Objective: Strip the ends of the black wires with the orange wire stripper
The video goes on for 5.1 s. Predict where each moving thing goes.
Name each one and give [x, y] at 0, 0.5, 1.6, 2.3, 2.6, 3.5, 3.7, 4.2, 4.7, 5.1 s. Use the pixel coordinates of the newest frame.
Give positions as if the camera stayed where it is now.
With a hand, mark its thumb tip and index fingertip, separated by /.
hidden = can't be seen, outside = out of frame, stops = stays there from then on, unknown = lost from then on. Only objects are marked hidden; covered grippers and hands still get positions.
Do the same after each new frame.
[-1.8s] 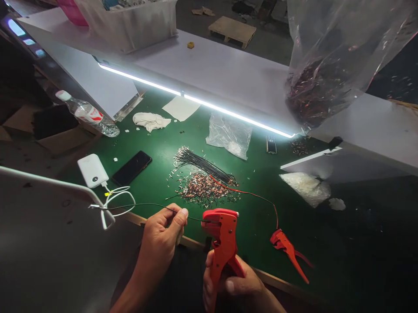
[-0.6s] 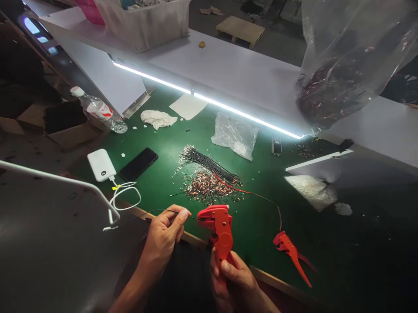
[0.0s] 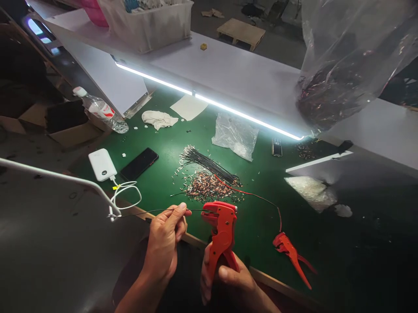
thin black wire: [157, 211] [154, 217] [167, 221] [167, 223] [165, 223] [194, 222] [197, 222] [196, 224] [194, 227] [194, 228]
left hand: [188, 204]/[188, 221] [191, 206]/[190, 220] [190, 206]/[191, 225] [190, 216]/[190, 230] [187, 217]/[188, 233] [191, 225]/[198, 223] [187, 226]/[197, 224] [185, 224]/[195, 226] [187, 227]/[192, 228] [184, 229]/[193, 235]
right hand: [221, 273]/[208, 264] [214, 279]/[204, 265] [216, 283]/[204, 266] [213, 271]/[208, 272] [213, 270]/[209, 275] [220, 264]/[213, 278] [221, 274]/[209, 277] [218, 277]/[208, 281] [221, 269]/[214, 282] [226, 280]/[212, 282]

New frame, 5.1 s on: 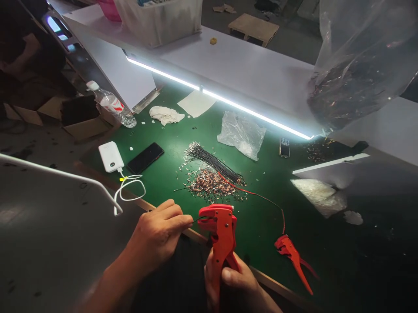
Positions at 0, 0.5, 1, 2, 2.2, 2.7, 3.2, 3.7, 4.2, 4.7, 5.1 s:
orange wire stripper: [223, 238] [220, 241] [221, 240] [224, 229] [228, 214] [229, 223] [236, 236] [232, 240] [231, 243] [237, 227] [241, 214]
thin black wire: [195, 221] [195, 223] [194, 225] [193, 212] [183, 218] [173, 215] [180, 218] [178, 221] [177, 225] [176, 224] [177, 221]
left hand: [185, 220]/[194, 227] [183, 220]/[188, 235] [183, 221]/[195, 235] [186, 214]/[190, 220] [188, 213]/[191, 221] [191, 214]/[196, 220] [197, 216]/[205, 218] [194, 219]/[204, 221] [193, 224]/[202, 226] [195, 222]/[202, 226] [195, 219]/[199, 226]
right hand: [224, 273]/[210, 274] [220, 278]/[207, 277] [220, 276]/[209, 278] [229, 248]/[208, 256] [223, 229]/[223, 236] [227, 242]/[220, 244] [239, 270]/[220, 265] [234, 273]/[218, 270] [232, 271]/[221, 277] unknown

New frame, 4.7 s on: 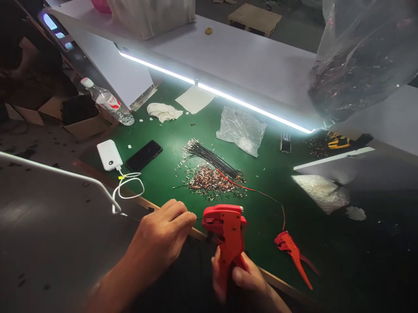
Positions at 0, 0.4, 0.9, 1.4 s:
orange wire stripper: [234, 223] [239, 210] [238, 203] [230, 199]
thin black wire: [171, 221] [172, 218] [174, 225] [178, 227]
left hand: [191, 219]/[197, 223] [190, 215]/[194, 223] [195, 225]/[196, 239] [194, 228]/[196, 240]

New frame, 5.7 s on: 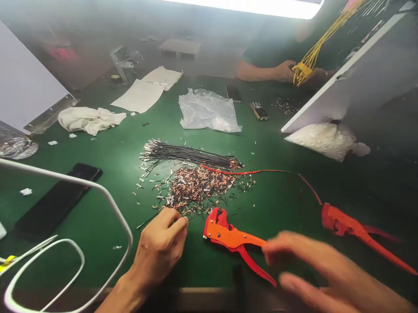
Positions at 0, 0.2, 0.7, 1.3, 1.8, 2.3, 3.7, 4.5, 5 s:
orange wire stripper: [230, 238] [230, 238] [223, 218] [209, 215] [208, 209] [208, 210] [208, 210] [219, 218] [255, 190]
thin black wire: hidden hidden [194, 228] [197, 221] [205, 221] [205, 220] [203, 218] [193, 213] [196, 216]
left hand: [184, 223]/[184, 234] [179, 227]/[179, 236] [194, 230]/[196, 236] [193, 221]/[197, 224] [195, 225]/[200, 227] [195, 224]/[197, 234] [189, 221]/[197, 232] [188, 211]/[192, 214] [192, 219]/[196, 220]
right hand: [274, 278]/[259, 257] [250, 255]/[250, 220] [240, 238]/[237, 219] [227, 217]/[217, 212] [217, 218]/[211, 220] [215, 214]/[212, 215] [229, 197]/[224, 196] [234, 251]/[228, 215] [259, 197]/[242, 194]

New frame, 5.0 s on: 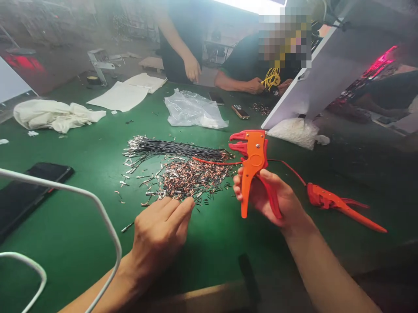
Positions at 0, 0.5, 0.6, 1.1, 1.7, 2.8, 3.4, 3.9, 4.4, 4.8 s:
orange wire stripper: [253, 163] [242, 168] [237, 176] [220, 198] [224, 183] [222, 200] [221, 199] [222, 185] [228, 180] [228, 182]
thin black wire: [195, 202] [185, 192] [183, 192] [192, 199] [225, 251] [200, 199] [203, 207] [198, 198] [210, 213] [212, 213]
left hand: [190, 206]/[195, 205] [178, 199]/[187, 193] [177, 199]/[184, 193] [187, 204]/[196, 202] [214, 247]/[226, 255] [192, 205]/[201, 207] [197, 209]/[205, 213] [193, 202]/[198, 205] [202, 215]/[211, 211] [204, 219]/[210, 218]
right hand: [257, 173]/[240, 174] [244, 199]/[229, 178] [244, 204]/[226, 186] [243, 237]/[214, 220] [236, 225]/[211, 197] [241, 231]/[215, 233] [231, 213]/[223, 240] [225, 188]/[215, 209] [214, 208]/[213, 203] [211, 215]/[211, 210]

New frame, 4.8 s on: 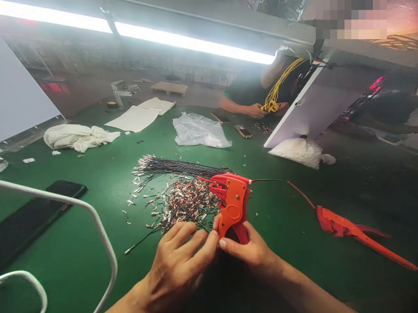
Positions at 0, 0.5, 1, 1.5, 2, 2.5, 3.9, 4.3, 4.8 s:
orange wire stripper: [233, 206] [231, 212] [226, 221] [244, 197] [237, 200] [233, 212] [222, 228] stops
thin black wire: [217, 239] [206, 232] [165, 202] [187, 247] [219, 258] [183, 200] [176, 194] [181, 198] [183, 199]
left hand: [210, 245]/[216, 244] [210, 223]/[206, 234] [179, 202]/[180, 200] [212, 239]/[219, 238] [224, 264]/[219, 270] [182, 196]/[186, 196] [167, 194]/[172, 193] [172, 196]/[175, 196] [174, 197]/[177, 195]
right hand: [217, 241]/[217, 235] [219, 251]/[218, 248] [238, 279]/[211, 249] [236, 233]/[227, 200] [237, 244]/[221, 210] [232, 267]/[213, 236] [219, 277]/[204, 259] [218, 283]/[204, 262] [221, 287]/[205, 263]

